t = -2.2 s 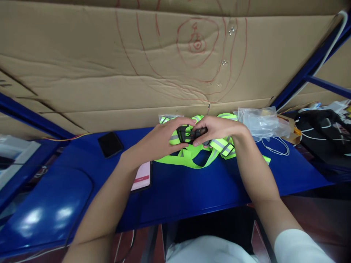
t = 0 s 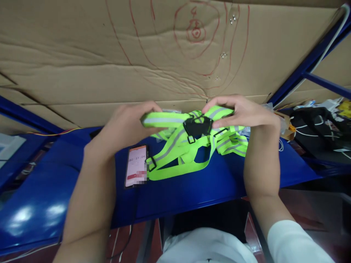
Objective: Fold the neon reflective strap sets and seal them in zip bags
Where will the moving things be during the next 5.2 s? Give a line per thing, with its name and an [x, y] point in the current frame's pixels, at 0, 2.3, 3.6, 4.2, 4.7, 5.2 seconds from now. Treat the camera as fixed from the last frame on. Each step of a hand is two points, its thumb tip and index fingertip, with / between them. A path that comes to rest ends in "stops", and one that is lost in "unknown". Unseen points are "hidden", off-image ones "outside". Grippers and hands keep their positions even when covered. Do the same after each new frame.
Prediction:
neon reflective strap set with black buckle: [186, 137] [182, 136] [180, 133] [180, 137] [186, 113] [167, 119]
left hand: [168, 128]/[162, 119] [170, 109]/[174, 105] [166, 121]/[171, 125] [166, 117]/[165, 111] [181, 122]/[174, 92] [169, 110]/[167, 98]
right hand: [211, 128]/[202, 115] [195, 141]/[200, 136] [201, 134]/[191, 135] [198, 117]/[192, 114] [214, 90]/[204, 91] [181, 125]/[176, 103]

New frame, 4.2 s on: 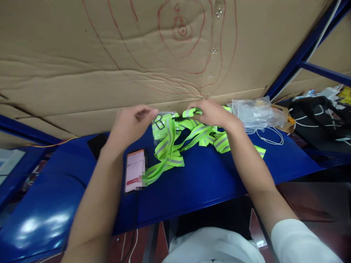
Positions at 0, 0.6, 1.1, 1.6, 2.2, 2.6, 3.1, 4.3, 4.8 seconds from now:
neon reflective strap set with black buckle: [175, 139] [175, 115] [156, 123] [171, 129] [194, 146] [181, 144] [184, 142] [195, 124] [175, 139]
left hand: [158, 120]/[156, 114] [171, 125]/[162, 94] [154, 115]/[151, 102] unknown
right hand: [192, 117]/[186, 114] [198, 90]/[189, 92] [172, 127]/[166, 106] [229, 130]/[225, 129] [230, 149]/[227, 148] [198, 170]/[197, 138] [206, 129]/[210, 120] [197, 93]/[185, 88] [198, 130]/[175, 112]

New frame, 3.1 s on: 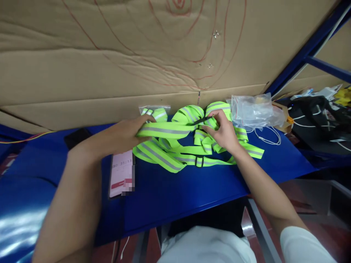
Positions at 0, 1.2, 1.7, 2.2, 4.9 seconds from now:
neon reflective strap set with black buckle: [178, 141] [192, 125] [165, 147] [170, 136] [118, 132]
left hand: [151, 136]/[156, 122] [196, 163]/[194, 130] [159, 202]/[167, 162] [173, 121]/[174, 118] unknown
right hand: [203, 127]/[208, 118] [196, 84]/[181, 77] [198, 138]/[166, 109] [172, 113]/[170, 106] [177, 119]/[175, 117]

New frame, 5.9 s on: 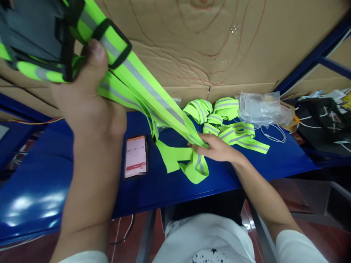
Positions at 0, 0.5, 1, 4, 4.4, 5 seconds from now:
neon reflective strap set with black buckle: [126, 80] [138, 82] [129, 85] [158, 92] [189, 123] hidden
left hand: [109, 38]/[76, 29] [139, 62]/[115, 49] [117, 64]/[71, 50] [175, 95]/[142, 70] [203, 116]/[197, 95] unknown
right hand: [192, 149]/[191, 146] [200, 137]/[200, 131] [202, 149]/[207, 152] [230, 138]/[231, 112] [195, 114]/[182, 77] unknown

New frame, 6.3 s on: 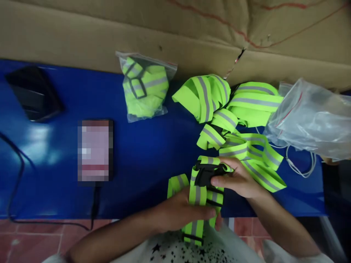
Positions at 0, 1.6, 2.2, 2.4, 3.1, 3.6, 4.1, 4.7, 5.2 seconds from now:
neon reflective strap set with black buckle: [204, 190] [215, 237] [185, 201] [184, 188] [189, 187] [192, 188] [183, 189] [184, 192] [187, 201]
left hand: [222, 215]/[224, 223] outside [194, 185]/[198, 172] [191, 179]/[200, 165] [198, 192]/[203, 176] [202, 202]/[203, 174] [198, 192]/[207, 167] [199, 210]/[204, 190] [198, 215]/[204, 196]
right hand: [209, 183]/[207, 168] [229, 246]/[213, 212] [214, 217]/[200, 161] [208, 184]/[197, 178] [205, 171]/[198, 161] [202, 189]/[198, 164] [199, 199]/[202, 158] [199, 178]/[190, 173] [196, 186]/[182, 175]

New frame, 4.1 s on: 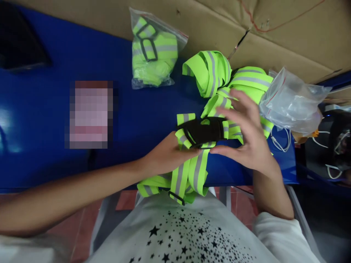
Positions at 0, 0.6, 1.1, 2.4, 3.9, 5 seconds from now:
neon reflective strap set with black buckle: [193, 150] [194, 150] [198, 157] [196, 154] [206, 151] [194, 145]
left hand: [208, 148]/[214, 129] [209, 164]/[211, 151] [208, 169]/[211, 157] [207, 160]/[218, 150] [212, 189]/[221, 184] [211, 145]/[204, 165]
right hand: [211, 150]/[218, 108] [208, 139]/[207, 121] [208, 142]/[197, 128] [227, 160]/[206, 110] [212, 163]/[209, 135] [214, 157]/[204, 115]

